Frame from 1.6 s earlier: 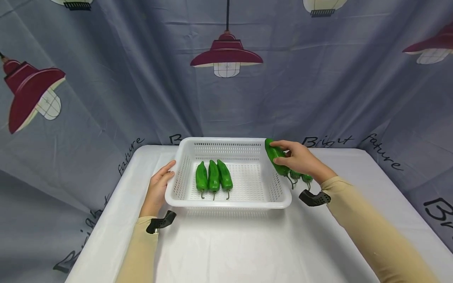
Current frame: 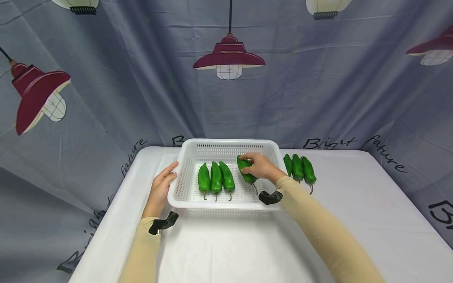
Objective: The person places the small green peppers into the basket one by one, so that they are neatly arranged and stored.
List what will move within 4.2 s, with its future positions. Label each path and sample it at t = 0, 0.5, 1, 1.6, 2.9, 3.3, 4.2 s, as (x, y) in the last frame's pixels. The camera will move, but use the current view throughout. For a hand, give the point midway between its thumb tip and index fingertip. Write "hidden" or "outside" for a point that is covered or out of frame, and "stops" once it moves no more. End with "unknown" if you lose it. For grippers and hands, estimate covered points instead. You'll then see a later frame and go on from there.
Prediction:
green pepper: (246, 170) (245, 174) (244, 174) (239, 177) stops
right hand: (245, 164) (243, 168) (243, 170) (243, 170) (303, 141) (318, 144) (313, 161)

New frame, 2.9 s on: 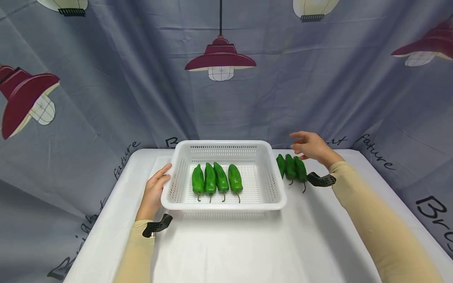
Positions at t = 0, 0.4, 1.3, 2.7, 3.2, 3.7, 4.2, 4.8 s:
green pepper: (300, 169) (300, 169) (300, 169) (301, 172) (304, 175) (305, 179) (304, 177) (294, 172)
right hand: (295, 141) (310, 143) (306, 160) (303, 166) (305, 168) (310, 171) (309, 170) (300, 164)

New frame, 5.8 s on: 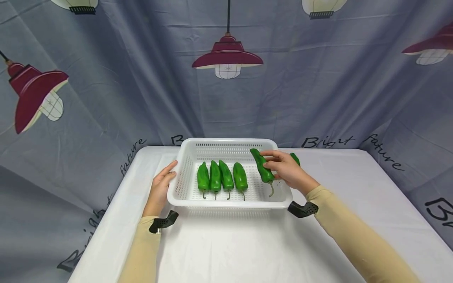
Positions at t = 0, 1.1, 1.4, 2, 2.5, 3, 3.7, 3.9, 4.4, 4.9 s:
green pepper: (262, 166) (253, 169) (253, 169) (253, 172) (254, 177) (251, 180) stops
right hand: (267, 158) (255, 162) (254, 161) (253, 165) (253, 170) (254, 171) (254, 164) (261, 157) (304, 152) (315, 162)

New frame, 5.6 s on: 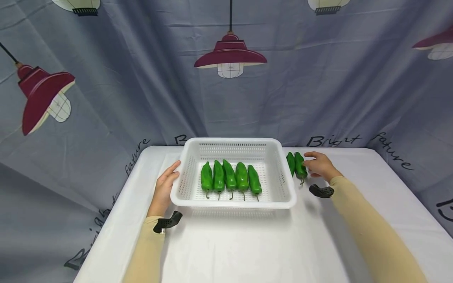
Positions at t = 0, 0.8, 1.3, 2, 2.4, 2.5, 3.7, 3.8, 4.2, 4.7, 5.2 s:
green pepper: (300, 165) (299, 166) (300, 167) (305, 176) (307, 181) (309, 182) (290, 159) (283, 159) (263, 162) (254, 168) (252, 172)
right hand: (309, 159) (302, 160) (303, 162) (307, 172) (309, 178) (310, 178) (291, 154) (284, 155) (264, 159) (255, 164) (252, 167)

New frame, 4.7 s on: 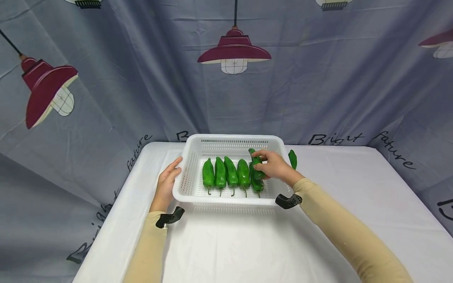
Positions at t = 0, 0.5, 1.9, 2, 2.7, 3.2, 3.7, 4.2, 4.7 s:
green pepper: (256, 165) (254, 169) (242, 171) stops
right hand: (257, 161) (254, 165) (260, 159) (265, 155) (305, 152) (309, 160) (303, 159) (297, 158) (292, 159)

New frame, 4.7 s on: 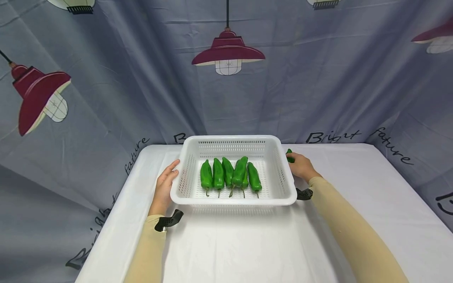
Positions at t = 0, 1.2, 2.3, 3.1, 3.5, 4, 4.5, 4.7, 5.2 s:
green pepper: (290, 159) (300, 185) (302, 162) (266, 159) (257, 165) (253, 174) (251, 170) stops
right hand: (290, 158) (303, 180) (306, 157) (271, 154) (261, 161) (257, 169) (254, 164) stops

